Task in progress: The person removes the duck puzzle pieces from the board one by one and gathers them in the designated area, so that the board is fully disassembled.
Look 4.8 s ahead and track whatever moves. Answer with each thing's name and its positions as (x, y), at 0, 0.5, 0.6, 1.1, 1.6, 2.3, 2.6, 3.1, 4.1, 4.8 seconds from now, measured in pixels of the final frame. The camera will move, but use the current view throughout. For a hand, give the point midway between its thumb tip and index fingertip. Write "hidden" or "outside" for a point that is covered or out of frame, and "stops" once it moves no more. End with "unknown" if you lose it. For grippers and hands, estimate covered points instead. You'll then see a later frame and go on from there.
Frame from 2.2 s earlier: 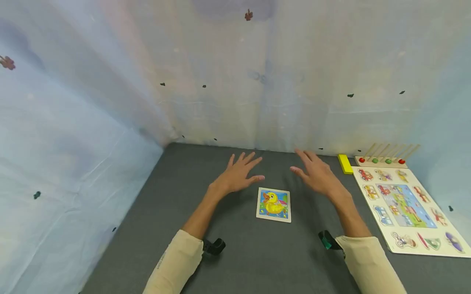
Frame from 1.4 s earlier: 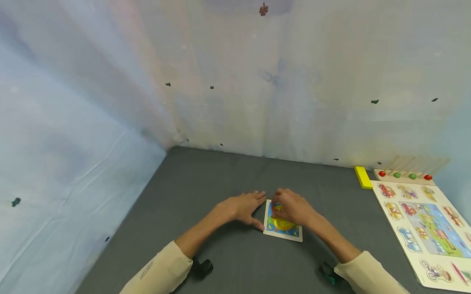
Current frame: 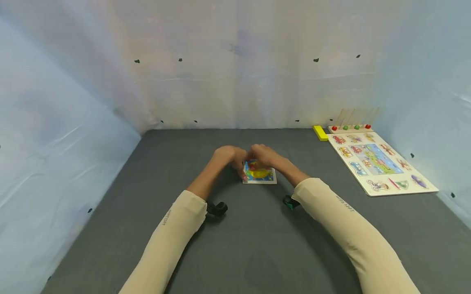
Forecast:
blue and orange duck beak puzzle piece: (251, 164) (251, 163) (251, 163) (251, 164) (251, 163) (278, 161) (281, 163) (280, 162) hidden hidden
right hand: (247, 166) (246, 167) (245, 167) (246, 167) (247, 162) (276, 158) (280, 161) (279, 160) (256, 165) (255, 165)

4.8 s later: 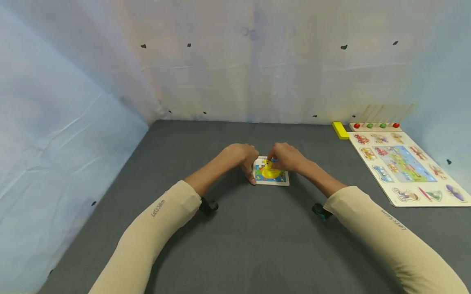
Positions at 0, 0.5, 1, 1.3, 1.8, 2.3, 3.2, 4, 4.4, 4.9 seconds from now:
yellow duck head puzzle piece: (269, 163) (269, 163) (269, 163) (267, 163) (269, 162) (267, 156) (310, 164) stops
right hand: (267, 164) (268, 162) (267, 164) (266, 163) (268, 164) (268, 157) (308, 162) (308, 164) (307, 164) (279, 166)

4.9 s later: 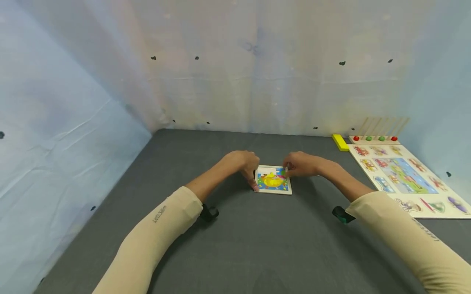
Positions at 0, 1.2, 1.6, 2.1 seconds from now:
blue corner puzzle piece with green patch: (281, 171) (280, 171) (281, 167) (300, 156)
right hand: (282, 173) (279, 173) (277, 170) (298, 159)

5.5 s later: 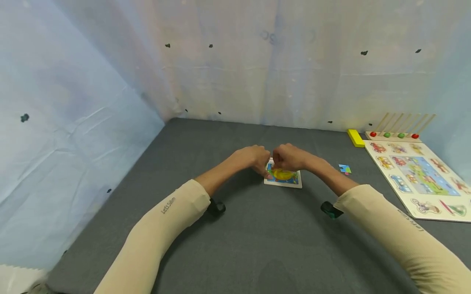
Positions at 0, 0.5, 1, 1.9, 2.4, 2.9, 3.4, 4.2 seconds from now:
blue and yellow duck chest puzzle piece: (272, 166) (297, 162) (311, 176) stops
yellow cross-shaped duck body puzzle piece: (283, 172) (283, 172) (283, 172) (283, 172) (283, 172) (282, 170) (281, 168) (314, 169)
right hand: (272, 168) (296, 163) (310, 175) (307, 173) (288, 168) (281, 171) (280, 167) (310, 163)

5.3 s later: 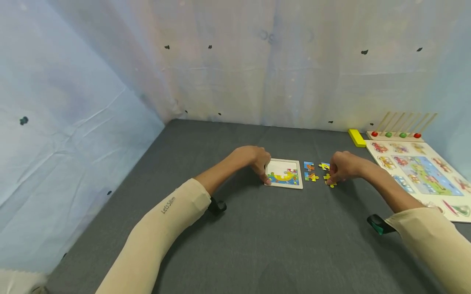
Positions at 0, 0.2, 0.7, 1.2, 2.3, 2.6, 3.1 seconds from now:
yellow and pink duck tail puzzle piece: (293, 173) (293, 173) (293, 173) (290, 173) (294, 172) (294, 169) (323, 168)
right hand: (328, 182) (327, 180) (300, 170) (291, 177) (289, 172) (287, 168) (318, 166)

